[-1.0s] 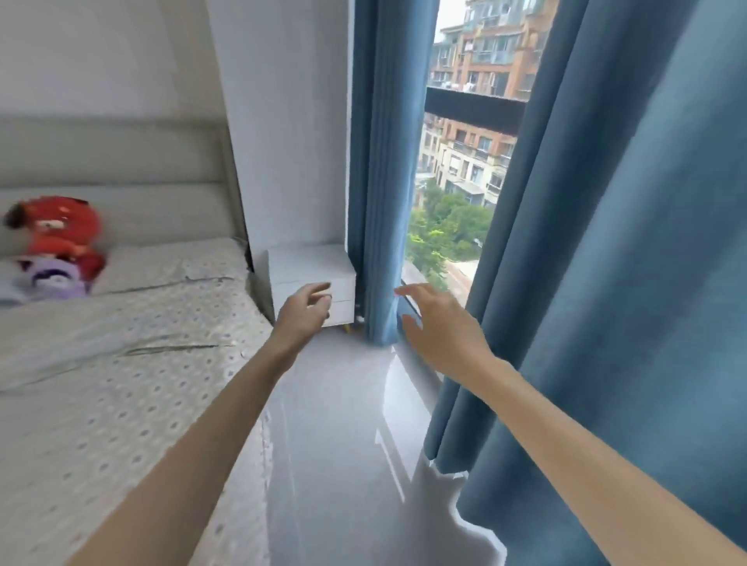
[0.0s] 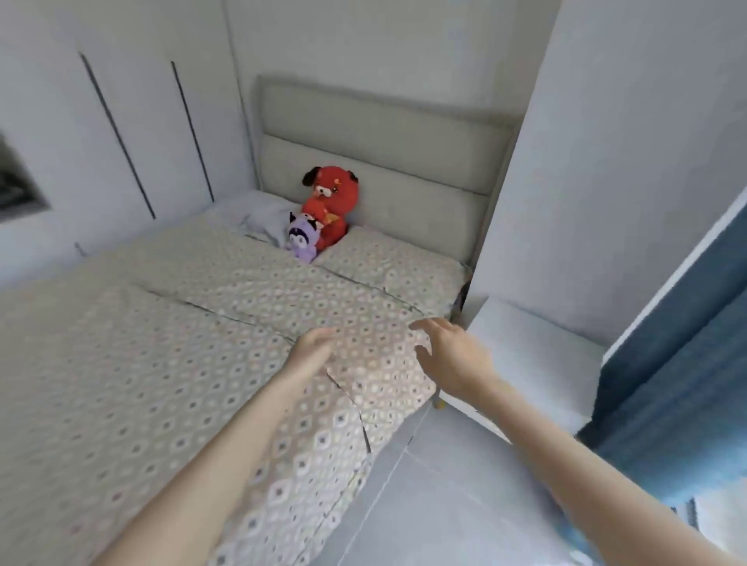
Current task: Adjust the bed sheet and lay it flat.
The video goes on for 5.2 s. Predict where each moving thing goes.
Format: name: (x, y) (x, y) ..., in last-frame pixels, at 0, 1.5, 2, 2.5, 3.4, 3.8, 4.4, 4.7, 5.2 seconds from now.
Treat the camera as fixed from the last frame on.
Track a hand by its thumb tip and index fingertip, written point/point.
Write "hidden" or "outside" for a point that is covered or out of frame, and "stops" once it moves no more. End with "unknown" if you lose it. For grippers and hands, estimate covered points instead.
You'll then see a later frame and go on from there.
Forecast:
beige diamond-patterned bed sheet: (187, 362) (253, 357) (255, 356) (237, 388) (251, 380) (253, 375) (244, 382) (253, 370) (269, 358)
left hand: (332, 340)/(337, 329) (346, 380)/(348, 389) (346, 366)/(355, 377) (326, 434)/(324, 439) (320, 407)/(325, 413) (310, 398)/(322, 404) (316, 421)/(316, 432) (342, 382)/(329, 374) (370, 354)/(357, 348)
right hand: (420, 341)/(411, 318) (374, 335)/(365, 337) (376, 341)/(365, 343) (376, 375)/(360, 374) (366, 359)/(364, 366) (362, 357)/(362, 357) (369, 367)/(365, 373) (382, 338)/(378, 328) (397, 325)/(403, 328)

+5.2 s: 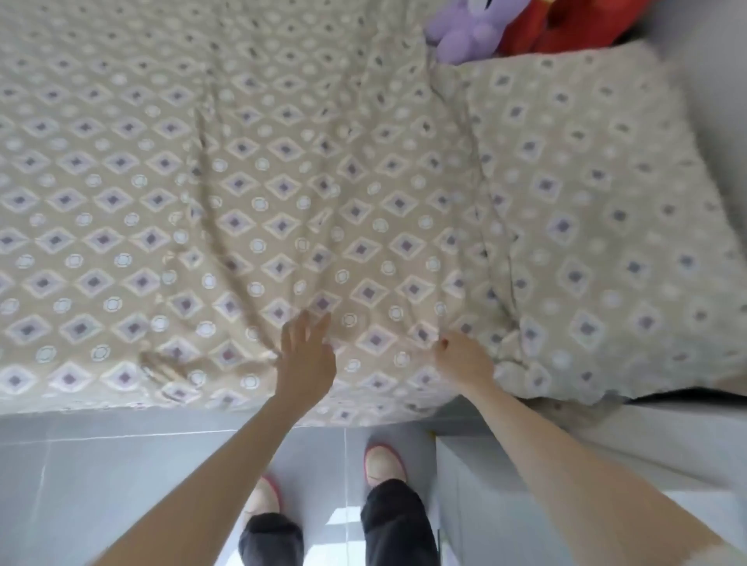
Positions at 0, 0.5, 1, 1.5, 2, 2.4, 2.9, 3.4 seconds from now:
beige diamond-patterned bed sheet: (216, 187) (235, 190) (247, 188) (263, 197) (229, 179) (173, 157) (160, 170) (148, 209)
left hand: (324, 340)/(322, 306) (329, 341)/(321, 308) (389, 351)/(397, 316) (389, 353)/(396, 316) (321, 336)/(319, 309) (200, 299)/(166, 288) (169, 296)/(159, 318) (170, 362)/(177, 357)
right hand: (444, 339)/(443, 357) (481, 353)/(470, 361) (463, 351)/(461, 352) (496, 360)/(498, 365) (469, 340)/(467, 325) (354, 277)/(342, 245) (230, 269)/(234, 240) (232, 307)/(219, 277)

